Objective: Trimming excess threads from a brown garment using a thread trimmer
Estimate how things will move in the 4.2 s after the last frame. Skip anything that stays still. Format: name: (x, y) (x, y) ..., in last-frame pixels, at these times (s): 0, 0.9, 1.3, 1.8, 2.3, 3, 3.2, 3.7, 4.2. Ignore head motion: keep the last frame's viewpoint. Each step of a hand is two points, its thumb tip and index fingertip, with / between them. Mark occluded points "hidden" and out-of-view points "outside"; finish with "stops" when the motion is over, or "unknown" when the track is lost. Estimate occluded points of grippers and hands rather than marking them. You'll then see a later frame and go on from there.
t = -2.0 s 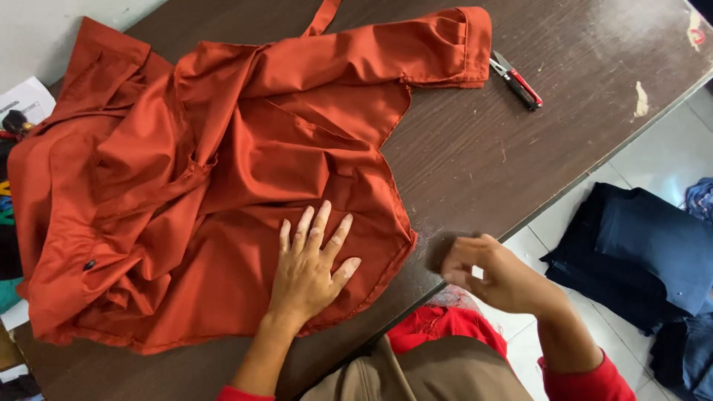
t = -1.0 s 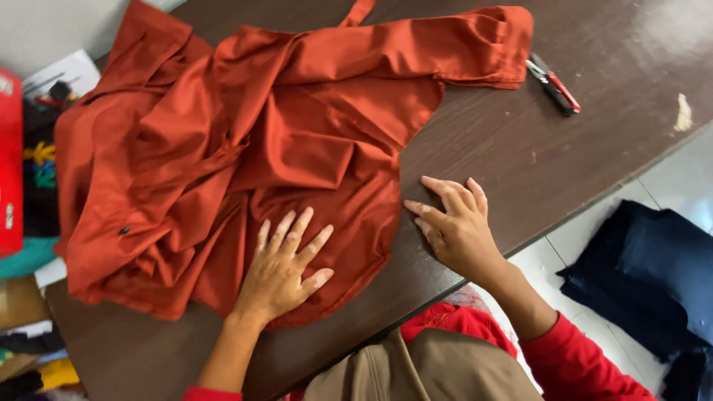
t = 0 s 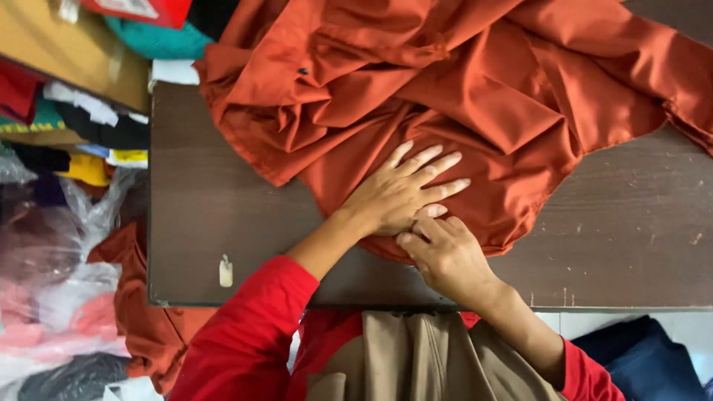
rust-brown shirt: (440, 67) (440, 67) (390, 96) (417, 108) (404, 116) (386, 109) (390, 100) (390, 108) (395, 110)
red and black thread trimmer: outside outside outside outside (648, 225) (549, 199) (551, 199) (553, 196) (564, 200)
left hand: (444, 208)/(465, 183) (445, 211)/(467, 180) (341, 212)/(360, 179) (418, 192)/(430, 181) (483, 216)/(493, 209) (448, 134)/(458, 122) (443, 119)/(444, 115) (470, 263)/(455, 251) (478, 193)/(471, 158)
right hand: (405, 242)/(404, 241) (531, 288)/(543, 280) (627, 246)/(640, 230) outside (639, 210)/(660, 203) (542, 210)/(561, 188) (542, 208)/(562, 190) (554, 201)/(565, 185) (555, 210)/(568, 196)

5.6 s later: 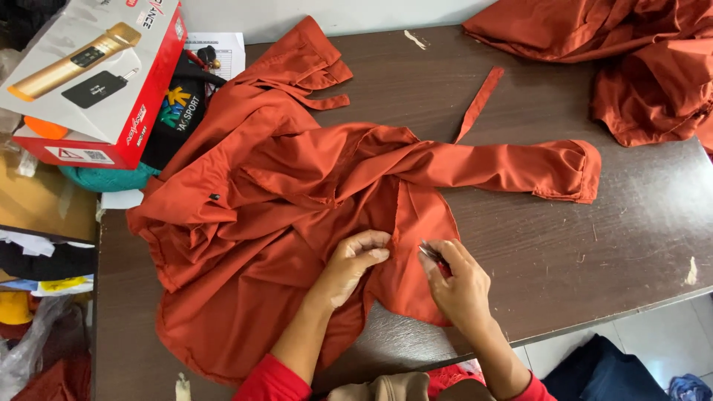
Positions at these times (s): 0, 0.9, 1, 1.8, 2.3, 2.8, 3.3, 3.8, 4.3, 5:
red and black thread trimmer: (437, 258) (410, 249) (413, 248) (561, 320) (474, 314) (427, 289) (415, 287) (430, 308) (422, 299) (416, 281)
left hand: (387, 253)/(391, 237) (394, 257)/(399, 241) (392, 259)/(398, 242) (385, 255)/(391, 239) (387, 259)/(392, 241) (395, 264)/(402, 242) (400, 263)/(403, 247) (397, 262)/(399, 260) (394, 258)/(394, 257) (388, 257)/(390, 253)
right hand: (422, 257)/(427, 250) (407, 257)/(411, 249) (409, 254)/(413, 248) (543, 321)/(542, 311) (466, 320)/(467, 304) (405, 283)/(406, 275) (396, 285)/(395, 283) (402, 310)/(411, 314) (406, 297)/(401, 300) (407, 287)/(417, 278)

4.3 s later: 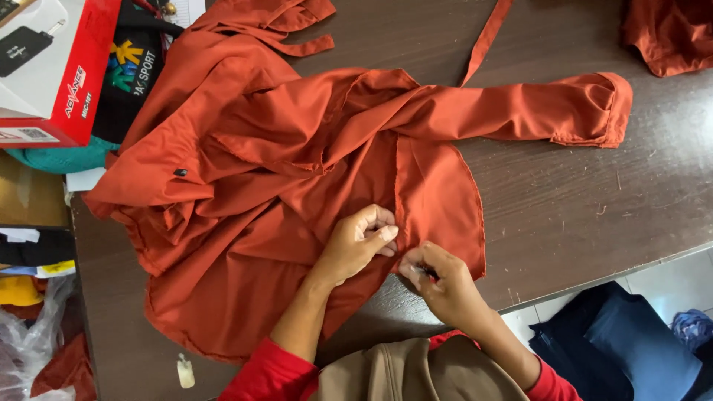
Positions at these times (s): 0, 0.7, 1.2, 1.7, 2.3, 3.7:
rust-brown shirt: (317, 177) (318, 177) (318, 177) (318, 175) (318, 176) (346, 171)
red and black thread trimmer: (427, 272) (420, 251) (413, 254) (408, 312) (511, 296) (536, 271)
left hand: (394, 229)/(395, 227) (388, 226)/(390, 222) (390, 227)/(392, 222) (392, 230)/(391, 228) (394, 234)/(396, 229) (341, 212)/(340, 203)
right hand: (409, 270)/(404, 273) (410, 258)/(420, 248) (404, 263)/(409, 256) (381, 317)/(415, 313) (520, 307)/(497, 273) (532, 275)/(540, 282)

